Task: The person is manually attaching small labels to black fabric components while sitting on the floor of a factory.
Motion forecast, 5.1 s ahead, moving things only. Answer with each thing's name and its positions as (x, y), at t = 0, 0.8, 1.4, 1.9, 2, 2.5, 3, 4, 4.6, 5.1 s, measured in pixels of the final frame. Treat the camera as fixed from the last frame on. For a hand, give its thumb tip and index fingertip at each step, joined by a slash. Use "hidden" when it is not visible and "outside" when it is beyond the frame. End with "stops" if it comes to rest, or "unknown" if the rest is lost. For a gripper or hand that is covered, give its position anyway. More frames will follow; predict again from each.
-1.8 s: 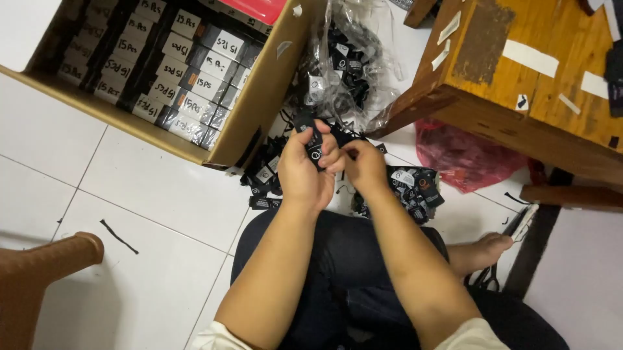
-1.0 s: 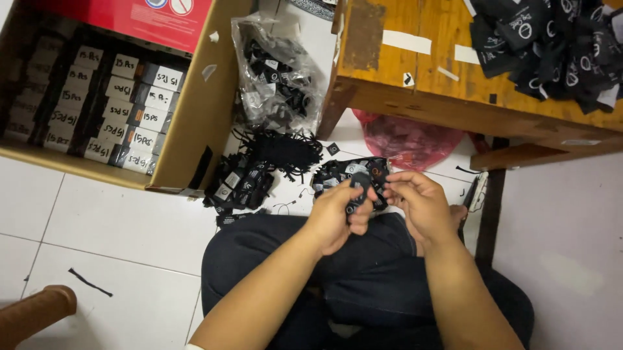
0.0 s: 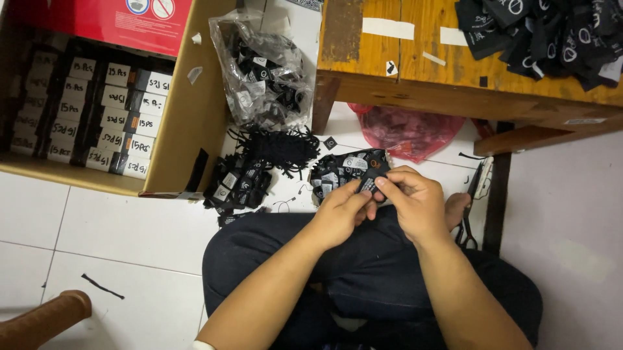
left hand: (368, 191)/(377, 201) (365, 196)/(371, 206) (368, 191)/(377, 205) (369, 192)/(377, 208) (370, 193)/(376, 205) (365, 189)/(371, 190) (362, 185)/(369, 184) (361, 186)/(362, 181) (359, 184)/(356, 177) (364, 186)/(361, 180)
right hand: (374, 180)/(376, 183) (365, 188)/(372, 194) (365, 187)/(371, 195) (368, 182)/(372, 189) (370, 182)/(374, 190) (370, 181)/(372, 185) (360, 187)/(368, 182) (369, 187)/(384, 153) (380, 199)/(391, 176) unknown

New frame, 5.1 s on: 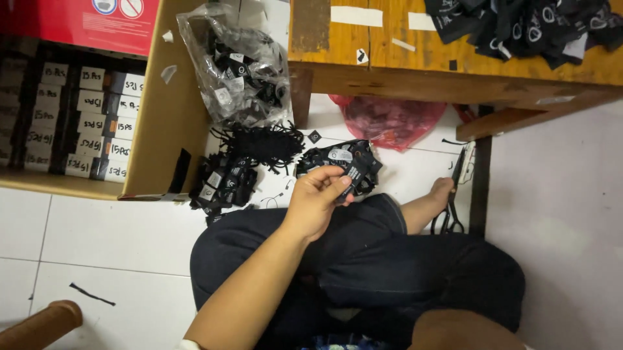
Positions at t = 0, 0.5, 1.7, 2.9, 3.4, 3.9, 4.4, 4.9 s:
bunch of black printed tags: (354, 178) (360, 179) (351, 177) (350, 192) (346, 189) stops
left hand: (347, 180)/(345, 173) (352, 185)/(349, 179) (342, 181)/(340, 177) (349, 194)/(354, 182) (350, 192)/(355, 180) (344, 186)/(349, 176) (345, 185)/(348, 176) (344, 183)/(341, 183)

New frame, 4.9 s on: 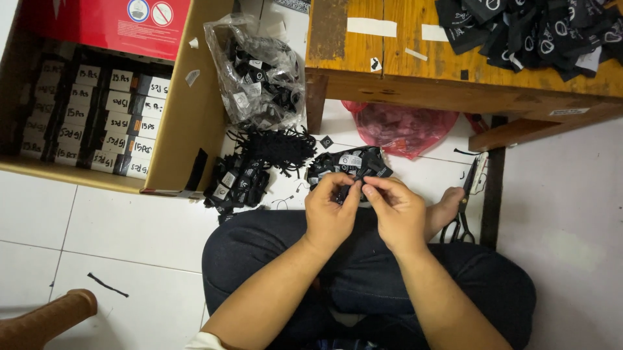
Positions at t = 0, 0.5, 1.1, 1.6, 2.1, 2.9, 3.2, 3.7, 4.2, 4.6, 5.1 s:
bunch of black printed tags: (354, 191) (357, 190) (362, 190) (367, 184) (373, 178) (375, 179) (371, 193) (372, 194) (368, 194) (369, 196) (374, 196)
left hand: (356, 183)/(353, 183) (359, 185)/(359, 186) (360, 187)/(367, 183) (363, 187)/(363, 184) (360, 185)/(357, 184) (366, 189)/(369, 175) (370, 197)/(378, 188) (372, 202)/(375, 195) (366, 202)/(369, 186) (369, 202)/(370, 186) (369, 203)/(375, 190)
right hand: (363, 187)/(365, 178) (366, 186)/(366, 179) (373, 187)/(367, 187) (371, 187)/(373, 176) (376, 185)/(375, 183) (380, 181)/(378, 188) (380, 189)/(377, 194) (380, 195)/(378, 201) (377, 199)/(385, 187) (374, 201)/(377, 187) (384, 205)/(390, 175)

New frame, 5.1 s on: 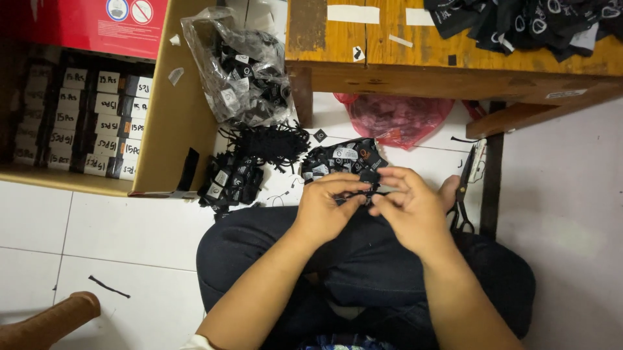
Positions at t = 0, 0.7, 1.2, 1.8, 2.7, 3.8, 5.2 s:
bunch of black printed tags: (366, 192) (363, 196) (364, 196) (362, 199) (361, 195) (365, 197) (362, 204)
left hand: (361, 199)/(365, 186) (358, 200)/(363, 189) (362, 205)/(364, 188) (355, 204)/(361, 189) (350, 205)/(361, 189) (366, 202)/(370, 194) (355, 218)/(366, 201)
right hand: (376, 201)/(382, 170) (371, 202)/(367, 194) (374, 201)/(367, 192) (373, 203)/(371, 194) (370, 205)/(370, 190) (370, 197)/(370, 204) (367, 214)/(369, 220)

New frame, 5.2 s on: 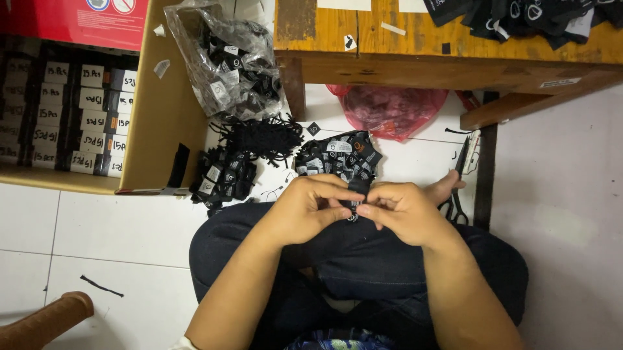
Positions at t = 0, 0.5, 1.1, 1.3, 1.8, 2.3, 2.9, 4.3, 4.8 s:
bunch of black printed tags: (356, 199) (356, 198) (357, 197) (357, 196) (355, 194) (353, 196) (350, 203) (341, 222) (343, 208)
left hand: (348, 214)/(359, 197) (349, 214)/(359, 197) (353, 206)/(359, 190) (353, 203)/(356, 187) (353, 194)/(355, 184) (355, 199)/(353, 171) (355, 200)/(349, 201) (344, 219)/(344, 206) (343, 197)/(345, 189)
right hand: (361, 209)/(364, 215) (366, 212)/(361, 215) (366, 205)/(367, 213) (366, 203)/(367, 211) (364, 195)/(362, 201) (362, 197)/(361, 200) (360, 202)/(361, 201) (345, 211)/(349, 187) (349, 199)/(359, 195)

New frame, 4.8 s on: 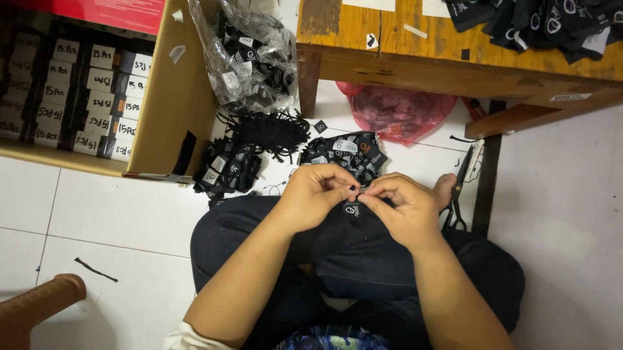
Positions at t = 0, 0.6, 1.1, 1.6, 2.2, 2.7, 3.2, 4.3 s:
bunch of black printed tags: (353, 205) (356, 203) (359, 200) (363, 199) (357, 195) (359, 199) (360, 204) (370, 195)
left hand: (354, 195)/(357, 187) (361, 190)/(367, 163) (366, 188)/(372, 166) (361, 190)/(366, 162) (351, 182)/(359, 165) (361, 192)/(366, 192) (364, 195)/(366, 199) (353, 194)/(349, 195)
right hand: (359, 197)/(370, 194) (360, 198)/(370, 193) (364, 195)/(365, 187) (368, 186)/(375, 192) (361, 179)/(357, 179) (371, 193)/(369, 199) (369, 199)/(371, 199) (389, 179)/(390, 179)

